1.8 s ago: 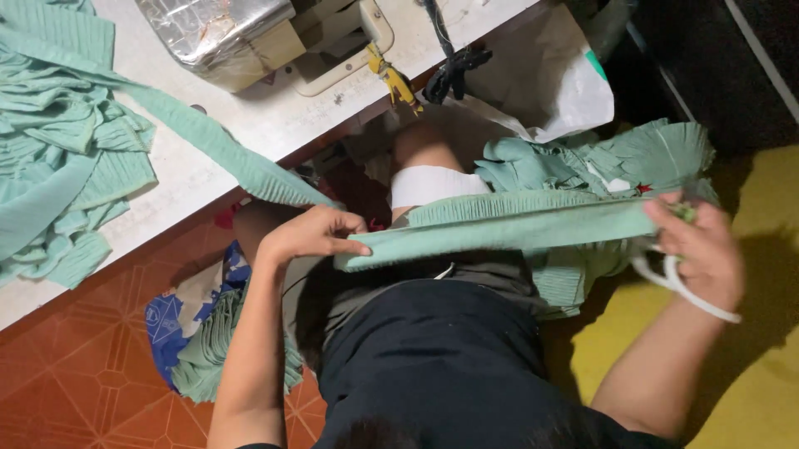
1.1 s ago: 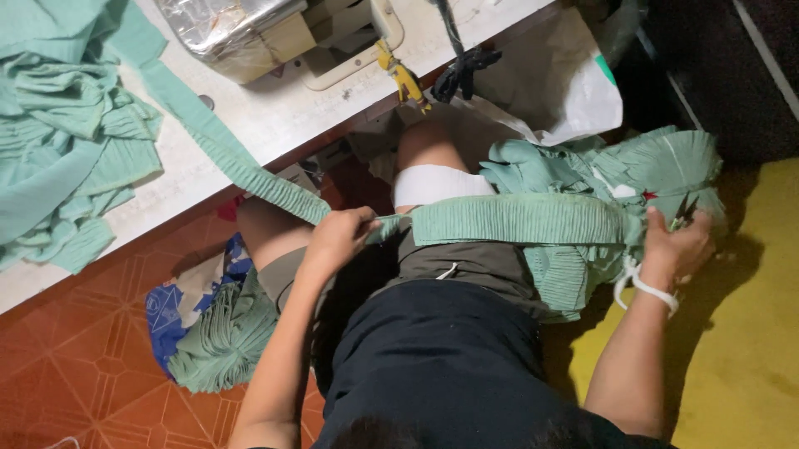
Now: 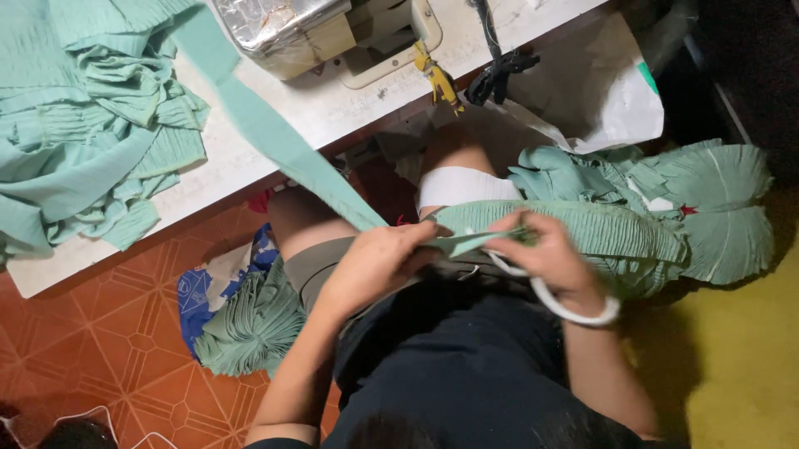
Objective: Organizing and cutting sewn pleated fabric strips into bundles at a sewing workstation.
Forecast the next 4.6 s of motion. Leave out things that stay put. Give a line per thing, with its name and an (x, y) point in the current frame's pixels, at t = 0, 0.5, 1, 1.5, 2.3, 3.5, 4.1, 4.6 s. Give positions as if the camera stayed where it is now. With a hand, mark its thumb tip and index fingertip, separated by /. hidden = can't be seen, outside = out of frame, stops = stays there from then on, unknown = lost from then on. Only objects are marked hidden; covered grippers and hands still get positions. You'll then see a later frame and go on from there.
green thread snips with white cord: (524, 232) (634, 234) (722, 236) (445, 224) (436, 224) (708, 230) (441, 228) (473, 233)
mint pleated fabric strip: (325, 181) (615, 265) (554, 228) (558, 227) (562, 227) hidden hidden hidden
mint pleated fabric strip: hidden (283, 188) (285, 186) (293, 195) (289, 195) (552, 231) (562, 226) (570, 226)
mint pleated fabric strip: hidden hidden hidden hidden hidden (319, 190) (329, 195) (345, 199)
left hand: (432, 253)/(423, 253) (372, 252)/(355, 261) (384, 215)/(372, 227) (390, 230)/(388, 234) (393, 238)/(389, 242) (402, 211)/(396, 218) (415, 218)/(413, 218) (438, 238)/(444, 227)
right hand: (490, 247)/(490, 235) outside (693, 223)/(730, 233) (450, 238)/(453, 220) (442, 236)/(446, 229) (678, 231)/(688, 242) (447, 240)/(448, 221) (437, 257)/(450, 230)

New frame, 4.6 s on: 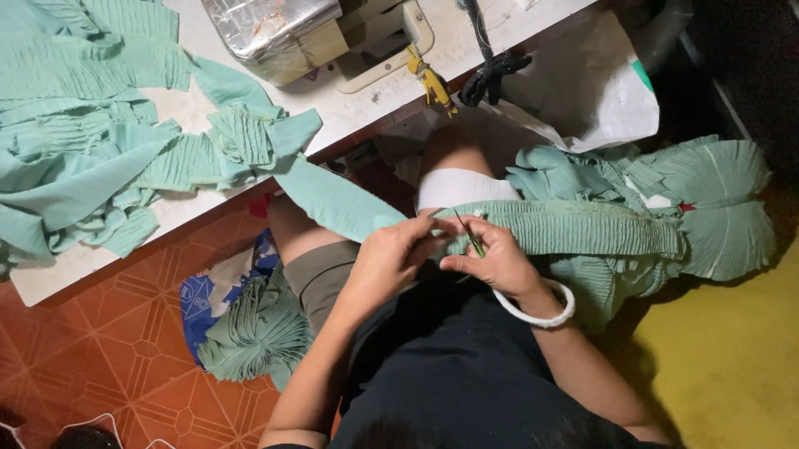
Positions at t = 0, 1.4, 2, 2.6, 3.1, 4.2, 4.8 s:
green thread snips with white cord: (472, 237) (459, 228) (454, 234) (503, 234) hidden (445, 229) (505, 223)
mint pleated fabric strip: (343, 206) (563, 229) (564, 229) (569, 232) (569, 232) hidden hidden
mint pleated fabric strip: hidden (404, 226) (408, 230) (477, 256) (644, 272) (574, 237) (627, 244)
mint pleated fabric strip: hidden (289, 182) (289, 182) (289, 182) (303, 198) (296, 193) (332, 213)
left hand: (436, 243)/(442, 231) (389, 238)/(389, 237) (390, 241)/(388, 241) (459, 269)/(450, 261) (389, 251)/(372, 256) (396, 222)/(392, 225) (460, 249)/(474, 233)
right hand: (437, 261)/(449, 234) (461, 241)/(461, 219) (454, 249)/(458, 230) (468, 257)/(467, 236) outside (450, 242)/(456, 226) (465, 248)/(469, 227)

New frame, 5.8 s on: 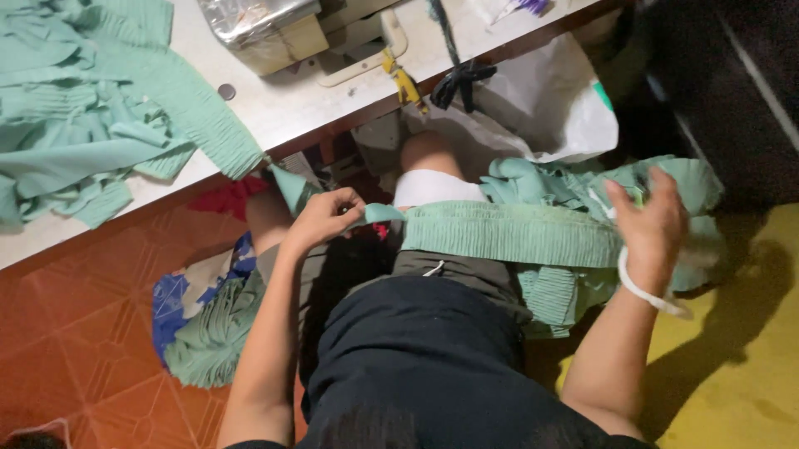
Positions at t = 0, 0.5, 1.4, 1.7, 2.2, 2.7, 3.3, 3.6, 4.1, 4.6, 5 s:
green thread snips with white cord: (639, 196) (422, 218) (595, 198) (792, 259) (717, 235) (419, 214) (419, 215) (467, 215) (701, 237) (650, 187) (419, 220)
mint pleated fabric strip: (512, 233) (531, 232) (518, 239) hidden hidden hidden hidden hidden hidden hidden hidden
mint pleated fabric strip: (300, 193) (312, 193) (439, 211) (573, 246) (530, 233) (529, 230) (534, 231) (552, 219) (552, 219) hidden hidden
mint pleated fabric strip: (194, 106) (194, 106) (194, 106) (275, 144) (298, 185) (301, 196) (302, 194) (321, 214) (533, 244) (519, 231) (534, 231)
mint pleated fabric strip: hidden hidden hidden hidden hidden hidden hidden hidden (239, 169) (275, 185) (281, 188)
left hand: (360, 210)/(360, 216) (367, 217)/(367, 218) (443, 236)/(427, 211) (371, 231)/(349, 234) (374, 205)/(360, 214) (377, 210)/(374, 211) (378, 211)/(374, 215) (423, 223)/(425, 220) (350, 223)/(348, 228) (364, 209)/(361, 213) (366, 218)/(366, 211)
right hand: (603, 189)/(641, 179) (423, 232)/(431, 220) (572, 202)/(565, 206) (736, 256)/(731, 280) (691, 229)/(722, 228) (423, 229)/(427, 215) (421, 225)/(424, 217) (430, 232)/(435, 196) (667, 242)/(673, 239) (614, 182)/(654, 175) (420, 232)/(427, 221)

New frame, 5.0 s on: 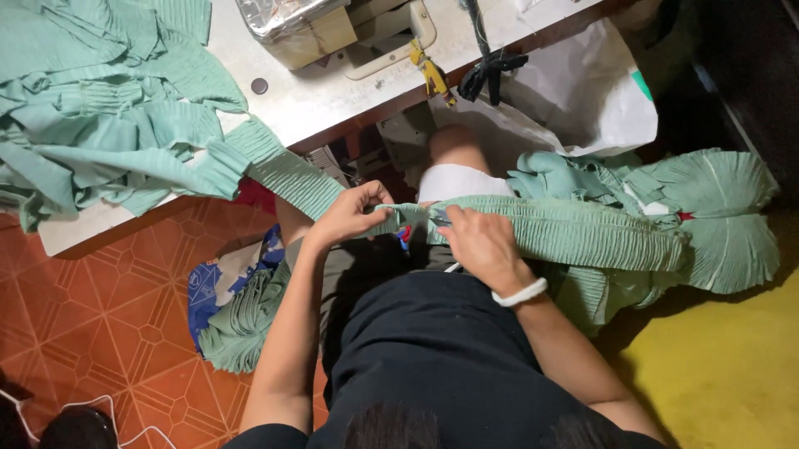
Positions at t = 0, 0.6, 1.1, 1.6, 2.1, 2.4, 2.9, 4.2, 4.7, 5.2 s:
green thread snips with white cord: (442, 218) (473, 210) (449, 221) (599, 191) (613, 198) (728, 244) hidden (782, 261) (673, 199) (442, 210)
mint pleated fabric strip: (562, 232) (578, 231) (567, 231) (544, 226) (544, 226) hidden hidden hidden hidden hidden
mint pleated fabric strip: (306, 185) (314, 180) (312, 181) (345, 177) (461, 200) (561, 240) (530, 215) (530, 215) hidden hidden
mint pleated fabric strip: hidden hidden hidden hidden (220, 89) (279, 134) (327, 174) (576, 246) (536, 227) (557, 230)
mint pleated fabric strip: hidden hidden hidden hidden hidden hidden hidden (278, 161) (293, 164) (299, 164)
left hand: (389, 215)/(389, 209) (420, 207)/(419, 202) (407, 212)/(407, 204) (445, 227)/(440, 209) (441, 221)/(447, 191) (381, 213)/(371, 215) (405, 212)/(402, 210) (370, 220)/(356, 224) (382, 200)/(380, 207) (387, 203)/(386, 208)
right hand: (442, 231)/(450, 219) (446, 219)/(471, 187) (448, 230)/(457, 223) (549, 206)/(554, 202) (580, 208)/(591, 193) (693, 245)/(697, 245) (554, 187)/(572, 174) (739, 254)/(748, 256) (630, 196)/(676, 190) (445, 222)/(446, 209)

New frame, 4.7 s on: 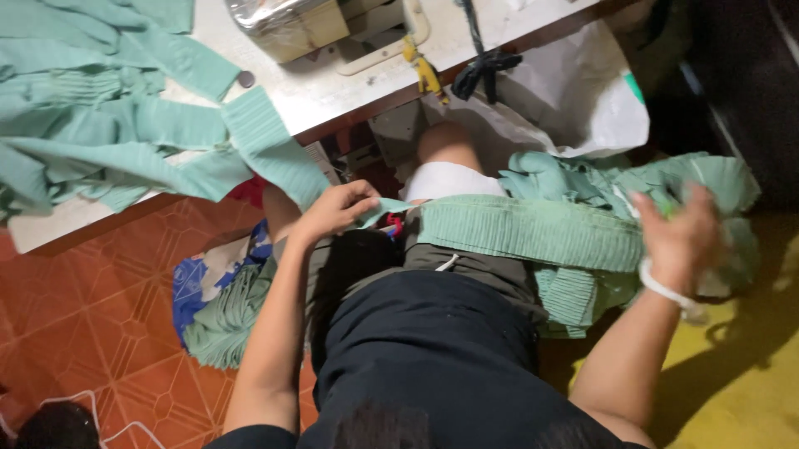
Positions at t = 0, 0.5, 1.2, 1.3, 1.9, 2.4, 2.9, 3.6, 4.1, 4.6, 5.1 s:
green thread snips with white cord: (668, 203) (438, 210) (676, 202) (758, 236) (700, 213) (439, 214) (477, 214) (649, 210) (701, 245) (702, 242) (448, 220)
mint pleated fabric strip: (531, 228) (552, 231) (540, 240) hidden hidden hidden hidden hidden hidden hidden hidden
mint pleated fabric strip: (285, 160) (291, 160) (484, 213) (558, 247) (543, 232) (554, 231) (563, 237) (563, 237) hidden hidden hidden
mint pleated fabric strip: hidden hidden (278, 157) (269, 167) (293, 174) (298, 173) (318, 187) (499, 225) (549, 246) (542, 234) (567, 236)
mint pleated fabric strip: hidden hidden hidden hidden hidden hidden hidden (203, 125) (290, 190) (292, 187) (297, 198)
left hand: (377, 199)/(375, 206) (382, 202)/(380, 206) (386, 242)/(376, 228) (367, 240)/(354, 241) (385, 195)/(369, 210) (390, 200)/(386, 214) (433, 225)/(430, 246) (387, 238)/(402, 228) (382, 207)/(356, 214) (387, 207)/(383, 220) (394, 210)/(390, 219)
right hand: (625, 199)/(671, 194) (440, 223)/(442, 209) (641, 208)/(640, 200) (705, 234)/(712, 225) (663, 207)/(702, 208) (441, 228)/(449, 210) (452, 229)/(451, 207) (616, 219)/(620, 217) (676, 246)/(680, 250) (674, 243)/(690, 242) (451, 232)/(450, 210)

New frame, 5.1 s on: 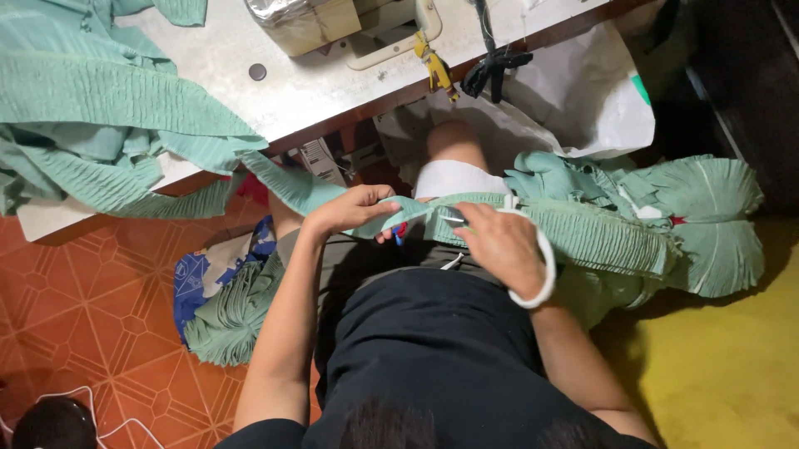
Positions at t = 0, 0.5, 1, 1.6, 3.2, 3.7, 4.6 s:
green thread snips with white cord: (454, 218) (458, 215) (773, 229) (705, 225) hidden (666, 201) (476, 227)
mint pleated fabric strip: (306, 193) (314, 199) (558, 231) (546, 219) (546, 219) hidden hidden
mint pleated fabric strip: hidden hidden (216, 197) (293, 208) hidden (554, 226) (554, 226)
mint pleated fabric strip: hidden hidden hidden hidden (354, 220) (383, 197) (401, 189)
left hand: (401, 208)/(396, 217) (416, 211)/(413, 220) (370, 249)/(373, 249) (399, 199)/(394, 209) (356, 229)/(350, 233) (380, 193)/(355, 202) (393, 184)/(399, 185)
right hand: (457, 231)/(456, 209) (431, 243)/(444, 185) (722, 223)/(733, 213) (657, 216)/(700, 212) unknown

